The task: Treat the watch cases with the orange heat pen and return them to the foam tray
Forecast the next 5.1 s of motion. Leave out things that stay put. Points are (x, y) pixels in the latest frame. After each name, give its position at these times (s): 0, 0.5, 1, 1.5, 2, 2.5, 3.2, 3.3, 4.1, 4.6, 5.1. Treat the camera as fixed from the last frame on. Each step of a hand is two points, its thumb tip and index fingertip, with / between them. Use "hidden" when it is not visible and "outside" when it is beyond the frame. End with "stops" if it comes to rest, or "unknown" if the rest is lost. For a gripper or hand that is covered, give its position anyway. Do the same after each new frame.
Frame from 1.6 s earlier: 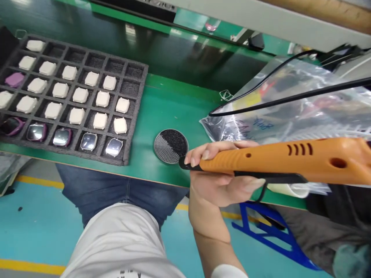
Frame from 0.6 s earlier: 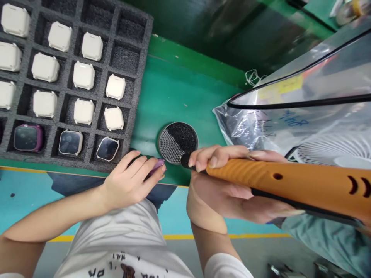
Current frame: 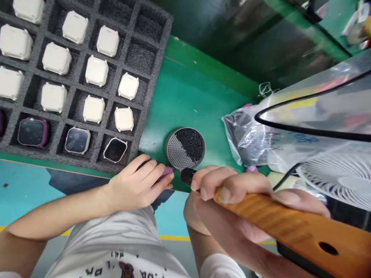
orange heat pen: (281, 222) (263, 221) (258, 221) (279, 211) (301, 200) (287, 209) (268, 222) (268, 222) (311, 205) (296, 198) (293, 226)
left hand: (168, 185)/(172, 175) (168, 183)/(171, 175) (170, 182)/(169, 175) (165, 187)/(170, 173) (163, 184)/(168, 174) (166, 184)/(170, 172) (168, 184)/(170, 171) (168, 183)/(171, 171) (162, 182)/(168, 174) (162, 177)/(166, 171) (164, 179)/(169, 172)

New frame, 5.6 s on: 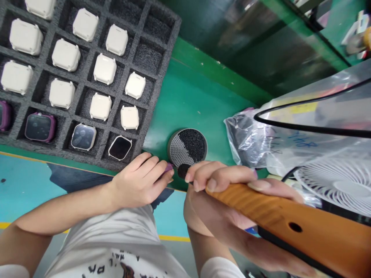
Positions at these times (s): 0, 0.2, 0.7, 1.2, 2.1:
orange heat pen: (275, 218) (273, 220) (283, 219) (318, 203) (295, 223)
left hand: (167, 177)/(171, 171) (168, 177)/(171, 171) (168, 177)/(171, 170) (170, 184)/(170, 169) (172, 184)/(172, 171)
right hand: outside/(258, 186) outside/(253, 189) outside/(253, 187) (335, 239)/(313, 172) outside/(330, 202)

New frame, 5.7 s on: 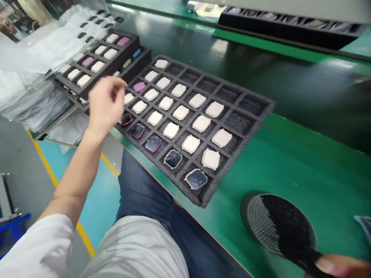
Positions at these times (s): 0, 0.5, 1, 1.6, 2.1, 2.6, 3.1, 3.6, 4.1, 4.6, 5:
white watch case: hidden hidden hidden (240, 234) (245, 237) (247, 238) (248, 237) (244, 234) (249, 237) (246, 235) (245, 235)

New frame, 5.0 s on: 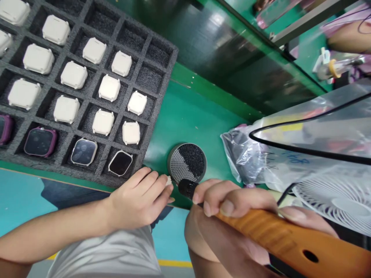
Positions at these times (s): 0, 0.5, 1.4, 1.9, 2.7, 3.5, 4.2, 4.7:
orange heat pen: (278, 239) (271, 238) (300, 243) (303, 226) (292, 240) (274, 236) (264, 235) (256, 235)

